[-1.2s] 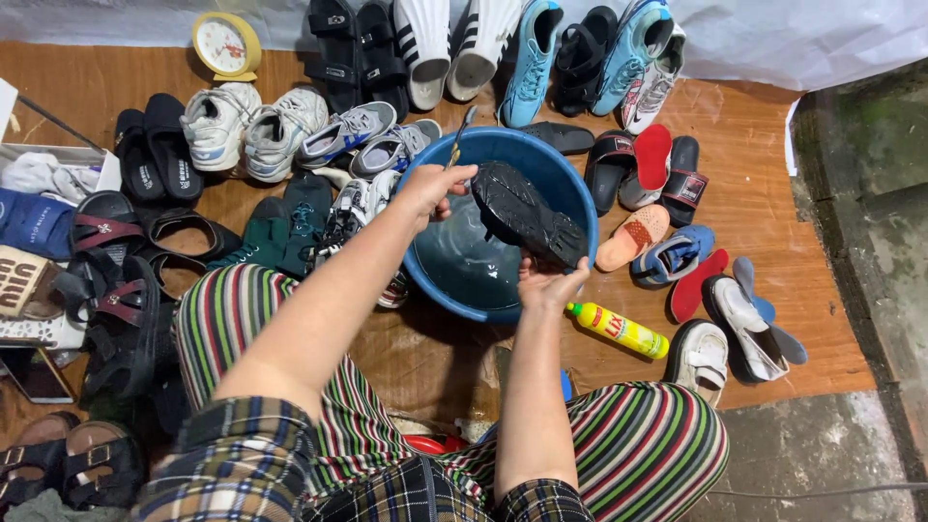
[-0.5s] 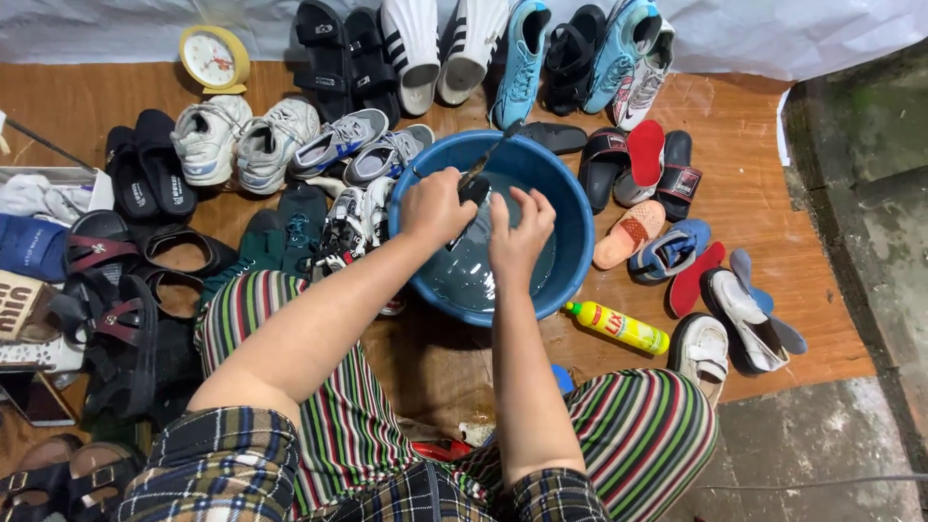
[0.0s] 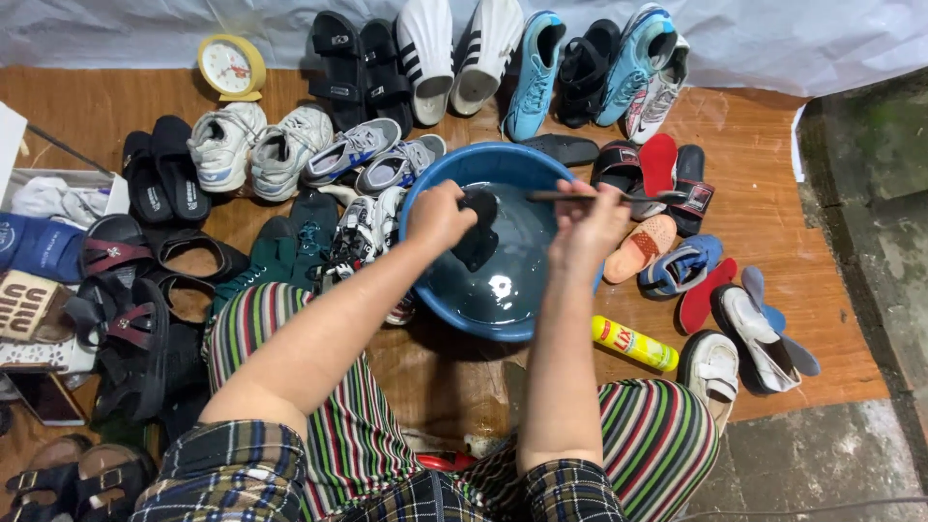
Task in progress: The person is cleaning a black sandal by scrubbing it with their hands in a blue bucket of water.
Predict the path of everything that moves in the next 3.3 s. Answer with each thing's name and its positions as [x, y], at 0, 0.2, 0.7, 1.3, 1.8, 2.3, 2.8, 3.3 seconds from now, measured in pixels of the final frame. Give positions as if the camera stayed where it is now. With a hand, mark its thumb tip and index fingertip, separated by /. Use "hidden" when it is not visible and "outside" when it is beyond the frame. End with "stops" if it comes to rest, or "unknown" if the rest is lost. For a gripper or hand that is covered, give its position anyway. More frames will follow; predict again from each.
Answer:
black sandal: [476, 228] [442, 214] [440, 191] [436, 175] [445, 180] [441, 167] stops
dark toothbrush: [587, 196] [556, 245] [505, 259] [484, 221] [502, 218] [472, 221] [479, 223] [507, 230]
left hand: [469, 215]/[459, 203] [433, 194]/[417, 185] [400, 167]/[397, 162] [409, 163]/[401, 156] [418, 165]/[411, 159] [410, 157]/[402, 150] [404, 153]/[397, 147] [397, 155]/[393, 150]
right hand: [622, 186]/[611, 185] [554, 236]/[553, 239] [506, 271]/[504, 262] [483, 236]/[484, 212] [502, 245]/[504, 224] [472, 239]/[473, 217] [478, 245]/[480, 221] [505, 254]/[509, 238]

